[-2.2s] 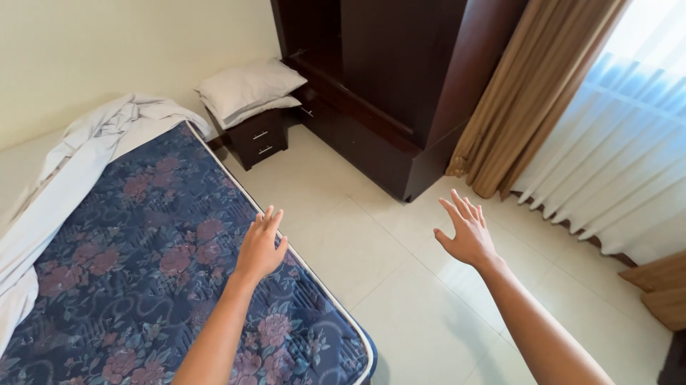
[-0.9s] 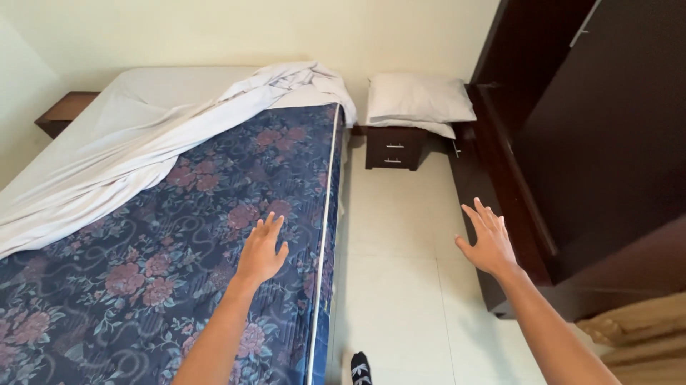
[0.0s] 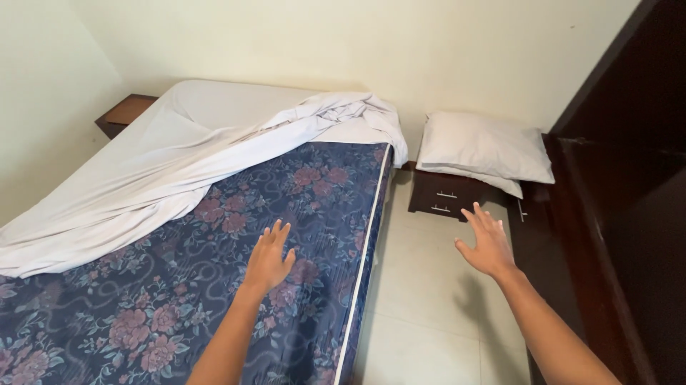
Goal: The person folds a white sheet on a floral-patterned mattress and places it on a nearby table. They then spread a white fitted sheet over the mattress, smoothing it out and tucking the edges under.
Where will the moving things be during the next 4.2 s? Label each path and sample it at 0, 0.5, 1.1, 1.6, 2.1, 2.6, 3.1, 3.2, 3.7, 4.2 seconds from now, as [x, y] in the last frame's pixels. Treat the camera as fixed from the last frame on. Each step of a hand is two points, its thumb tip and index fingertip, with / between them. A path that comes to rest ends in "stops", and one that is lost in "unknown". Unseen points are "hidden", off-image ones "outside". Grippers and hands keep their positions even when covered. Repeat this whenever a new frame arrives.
white fitted sheet: [188, 155] [188, 155] [188, 155] [188, 155] [188, 155] [188, 155] [188, 155] [188, 155] [188, 155] [266, 132]
left hand: [292, 251]/[286, 223] [309, 211]/[302, 188] [317, 190]/[308, 169] [310, 175]/[301, 157] [293, 143]/[285, 128] [295, 121]/[287, 112] [309, 125]/[300, 118] [313, 127]/[303, 121] [320, 126]/[310, 116] [317, 143]/[313, 125]
right hand: [457, 241]/[464, 209] [444, 190]/[446, 163] [437, 162]/[437, 140] [424, 144]/[424, 123] [388, 114]/[387, 95] [365, 99]/[362, 84] [348, 110]/[343, 97] [344, 115]/[339, 102] [322, 138]/[318, 122] [323, 141]/[317, 127]

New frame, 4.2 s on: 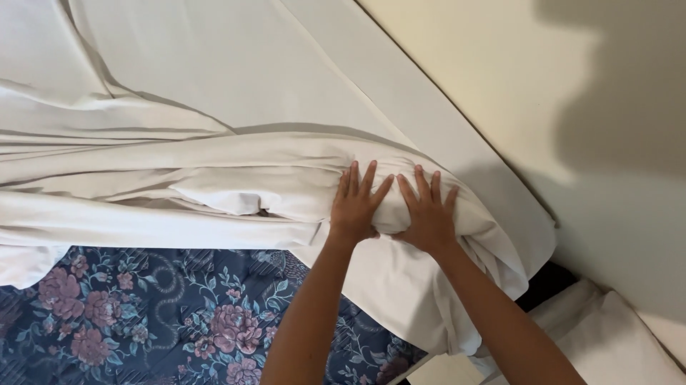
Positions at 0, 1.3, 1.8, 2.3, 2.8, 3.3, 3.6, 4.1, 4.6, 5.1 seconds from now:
white fitted sheet: [263, 144] [237, 138] [269, 138] [275, 171] [279, 186] [289, 197] [285, 190] [294, 202] stops
left hand: [376, 235]/[391, 176] [354, 221]/[366, 198] [324, 253]/[334, 231] [261, 314]/[269, 281] [235, 322]/[241, 303] [244, 348]/[232, 307] [268, 330]/[239, 296] [291, 315]/[256, 282] [274, 315]/[261, 281] [262, 296]/[253, 270]
right hand: [392, 240]/[401, 177] [390, 231]/[379, 197] [361, 266]/[346, 229] [298, 307]/[279, 277] [268, 334]/[245, 304] [271, 357]/[263, 308] [315, 322]/[306, 277] [331, 305]/[320, 259] [326, 297]/[308, 261] [326, 293]/[304, 265]

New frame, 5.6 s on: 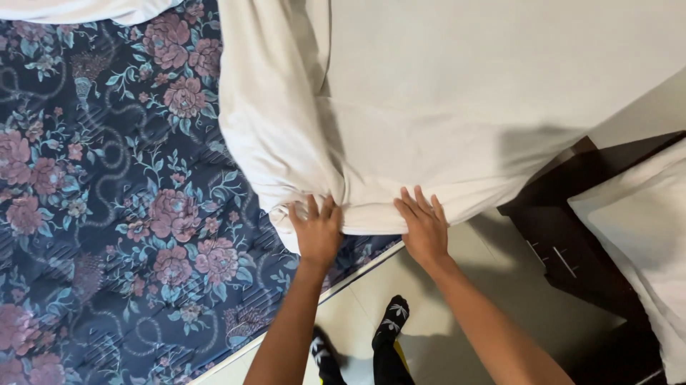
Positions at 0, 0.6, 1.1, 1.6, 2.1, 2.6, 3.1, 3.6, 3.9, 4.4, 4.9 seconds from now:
white fitted sheet: [402, 102] [421, 81] [407, 77] [412, 103] [337, 189] [262, 265] [248, 274] [221, 271] [222, 269] [243, 264] [243, 289]
left hand: [333, 222]/[335, 209] [384, 238]/[389, 216] [347, 231]/[357, 211] [266, 288]/[271, 265] outside outside outside outside outside/[157, 368] outside/[168, 370] outside
right hand: [409, 231]/[396, 200] [398, 247]/[389, 208] [407, 255]/[405, 220] [369, 265]/[379, 227] [282, 358]/[227, 330] outside outside outside outside/[139, 382] [217, 371]/[171, 354] outside/[145, 383]

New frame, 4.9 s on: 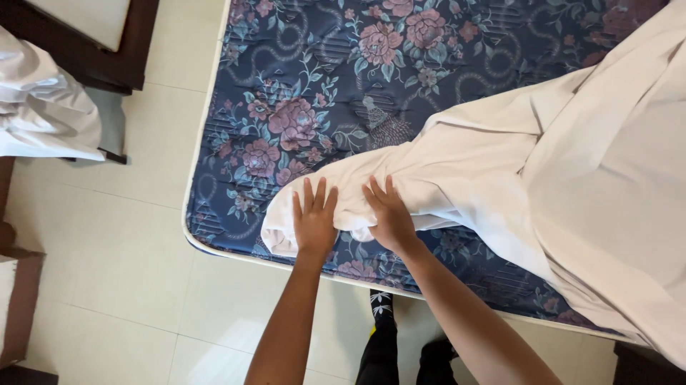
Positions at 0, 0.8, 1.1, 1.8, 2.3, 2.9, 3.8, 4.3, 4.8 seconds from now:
white fitted sheet: [563, 182] [594, 170] [592, 163] [586, 177] [562, 176] [576, 159] [648, 204] [680, 232] [668, 246]
left hand: [325, 214]/[334, 188] [464, 253]/[480, 213] [481, 254]/[506, 211] [481, 226]/[500, 191] [467, 233]/[489, 195] [501, 225]/[520, 181] [563, 284]/[586, 278] [568, 313]/[602, 308] [549, 339]/[577, 334]
right hand: [371, 224]/[363, 186] [508, 260]/[544, 212] [520, 260]/[548, 209] [522, 237]/[536, 197] [523, 225]/[520, 200] [552, 206]/[554, 182] [568, 300]/[592, 280] [592, 330]/[620, 305] [580, 381]/[599, 344]

